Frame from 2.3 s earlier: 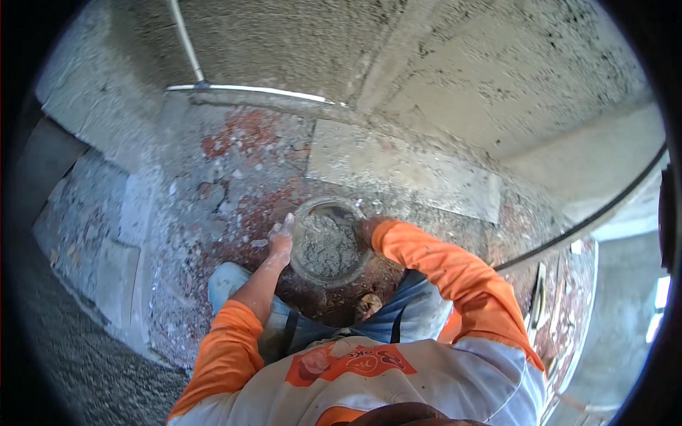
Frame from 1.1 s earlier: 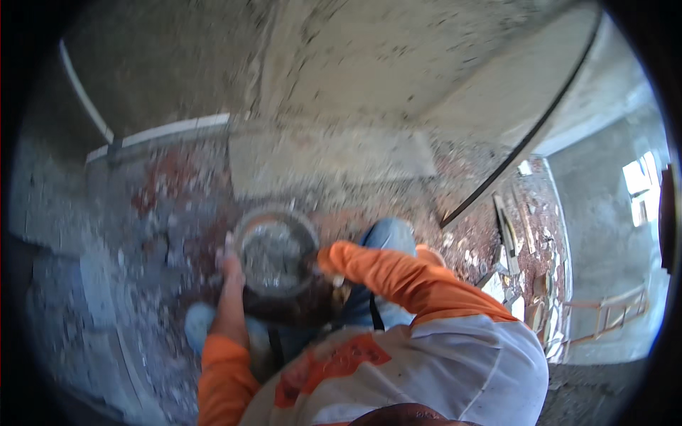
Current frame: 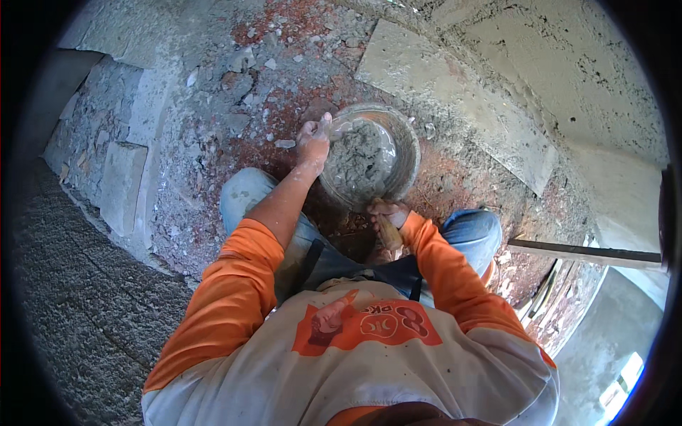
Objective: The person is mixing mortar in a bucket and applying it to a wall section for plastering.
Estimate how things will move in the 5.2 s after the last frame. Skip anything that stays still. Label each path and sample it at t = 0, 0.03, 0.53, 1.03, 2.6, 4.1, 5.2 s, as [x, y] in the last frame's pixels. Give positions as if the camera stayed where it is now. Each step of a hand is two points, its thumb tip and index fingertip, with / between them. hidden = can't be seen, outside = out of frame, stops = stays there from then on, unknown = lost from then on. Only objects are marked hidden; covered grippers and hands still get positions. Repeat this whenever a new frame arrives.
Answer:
wooden-handled trowel: [382, 215] [381, 215] [391, 210] [416, 153] [409, 164] [393, 143] [386, 153]
left hand: [327, 116]/[326, 132] [328, 116]/[327, 132] [333, 117]/[332, 133] [332, 117]/[329, 132] [298, 123]/[306, 131] [293, 276]/[266, 254] [302, 121]/[306, 129]
right hand: [371, 204]/[371, 209] [368, 205]/[368, 209] [382, 197]/[375, 201] [418, 164]/[425, 156] [386, 199]/[383, 192] [398, 177]/[400, 171] [393, 160]/[396, 159]

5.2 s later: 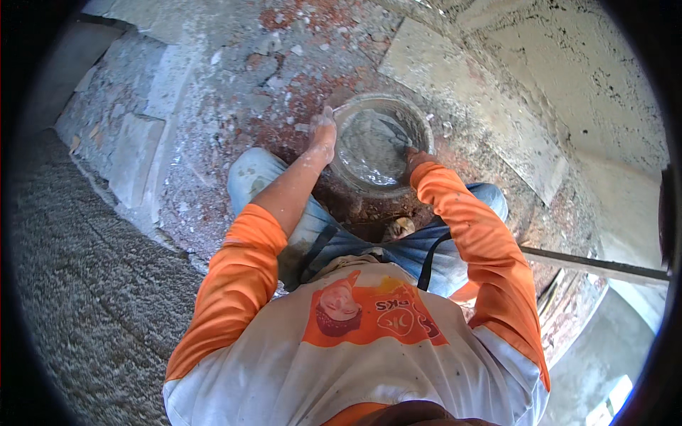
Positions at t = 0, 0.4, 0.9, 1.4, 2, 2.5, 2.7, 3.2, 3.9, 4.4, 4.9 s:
wooden-handled trowel: [407, 147] [431, 140] [396, 192] [424, 162] [415, 167] [400, 178] [404, 151] [408, 192] [414, 158] [417, 193] [409, 193]
left hand: [330, 105]/[332, 114] [350, 95]/[346, 107] [337, 95]/[341, 106] [344, 92]/[350, 104] [344, 94]/[354, 108] [369, 89]/[374, 105] [338, 94]/[353, 109] [356, 95]/[366, 112] [340, 94]/[352, 110] [349, 91]/[359, 109] [329, 90]/[342, 102]
right hand: [413, 155]/[416, 154] [445, 151]/[447, 151] [388, 198]/[386, 196] [430, 165]/[433, 159] [416, 188]/[418, 182] [411, 196]/[412, 189] [420, 181]/[419, 174] [400, 202]/[396, 198] [418, 162]/[420, 162] [422, 185]/[420, 191] [390, 197]/[387, 195]

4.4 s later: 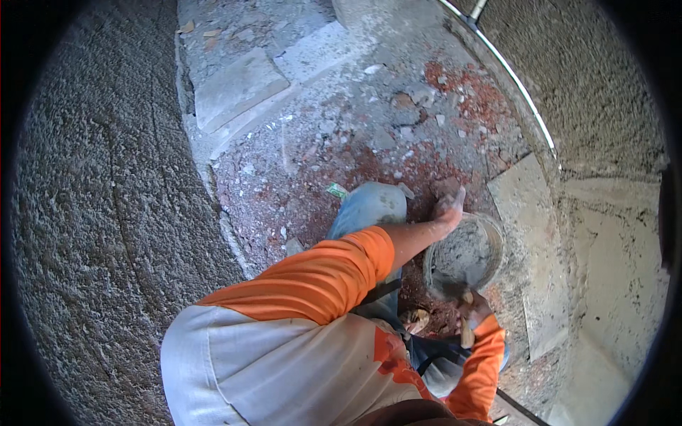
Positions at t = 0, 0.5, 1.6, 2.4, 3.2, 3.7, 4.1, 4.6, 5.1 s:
wooden-handled trowel: [466, 304] [447, 294] [472, 337] [472, 337] hidden hidden hidden hidden hidden
left hand: [462, 188]/[455, 203] [449, 176]/[446, 188] [385, 250]/[370, 239] [507, 295]/[473, 272] outside outside outside outside outside
right hand: [466, 296]/[459, 299] [425, 285]/[424, 281] [420, 392]/[425, 395] outside outside outside outside outside outside

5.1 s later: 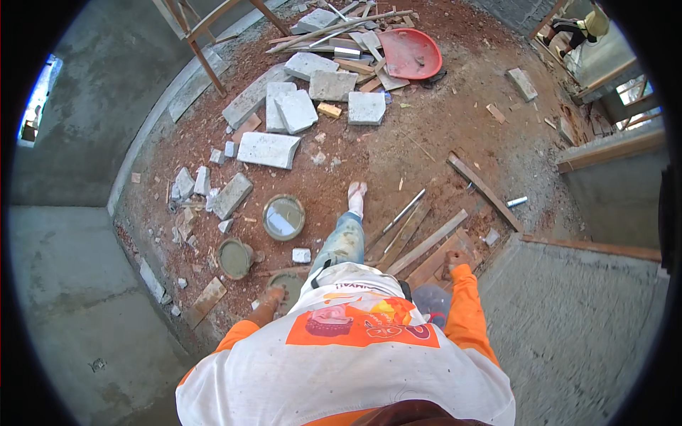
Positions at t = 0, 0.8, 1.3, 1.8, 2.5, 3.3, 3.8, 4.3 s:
left hand: [283, 286]/[284, 286] [366, 101]/[365, 110] [418, 74]/[413, 78] [480, 74]/[477, 73] [565, 136]/[563, 137] [596, 210]/[593, 210] [608, 250]/[606, 248] [596, 277]/[594, 275]
right hand: [449, 254]/[448, 255] [472, 208]/[470, 212] [525, 181]/[521, 187] [510, 184]/[508, 187] [536, 199]/[532, 198] [557, 255]/[555, 256] [556, 291]/[554, 290] [537, 337]/[531, 339]

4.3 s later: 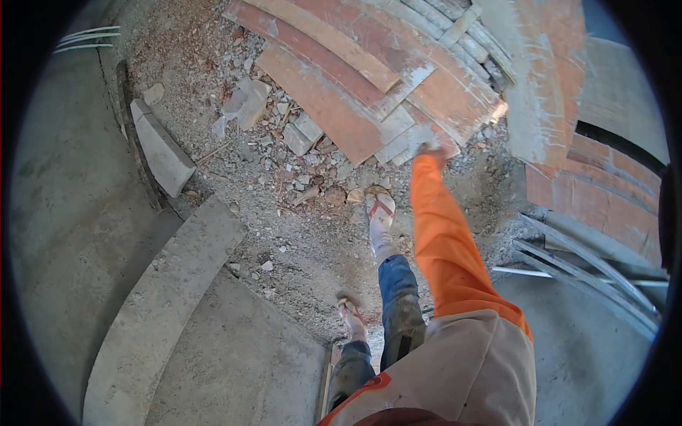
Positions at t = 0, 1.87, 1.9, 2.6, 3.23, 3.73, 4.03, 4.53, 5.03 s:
long plywood board, white on one side: [389, 91] [401, 396] [400, 395] outside outside outside [433, 425] outside [558, 416]
left hand: [332, 350]/[336, 348] [275, 341]/[274, 330] [287, 348]/[286, 336] outside/[388, 425] [420, 391]/[418, 387] [457, 406]/[457, 403] [476, 390]/[475, 388] [491, 377]/[488, 375] [559, 368]/[558, 366]
right hand: [424, 142]/[439, 147] [375, 395]/[381, 390] [374, 395]/[380, 391] outside outside outside outside outside outside

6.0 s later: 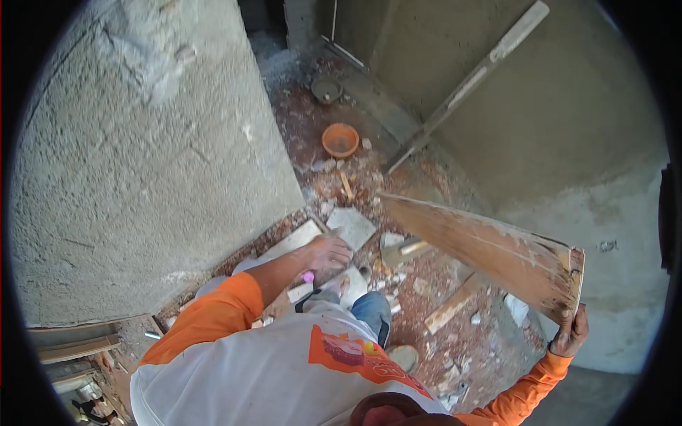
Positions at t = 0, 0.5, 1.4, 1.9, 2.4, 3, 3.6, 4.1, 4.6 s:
long plywood board, white on one side: [492, 249] [445, 125] [316, 29] [337, 28] [344, 47] [345, 56] stops
left hand: [339, 230]/[345, 244] [374, 146]/[380, 150] [320, 49]/[320, 49] [299, 51]/[298, 56] [267, 68]/[265, 71] [275, 58]/[271, 60] [275, 57]/[271, 58] [276, 58]/[273, 59] [304, 72]/[304, 73]
right hand: [570, 310]/[568, 308] [542, 170]/[541, 169] [355, 62]/[348, 68] [355, 57]/[354, 60] [354, 76]/[354, 79] [355, 84]/[353, 86] [356, 90]/[353, 91] [352, 87]/[352, 90] [334, 96]/[340, 100]

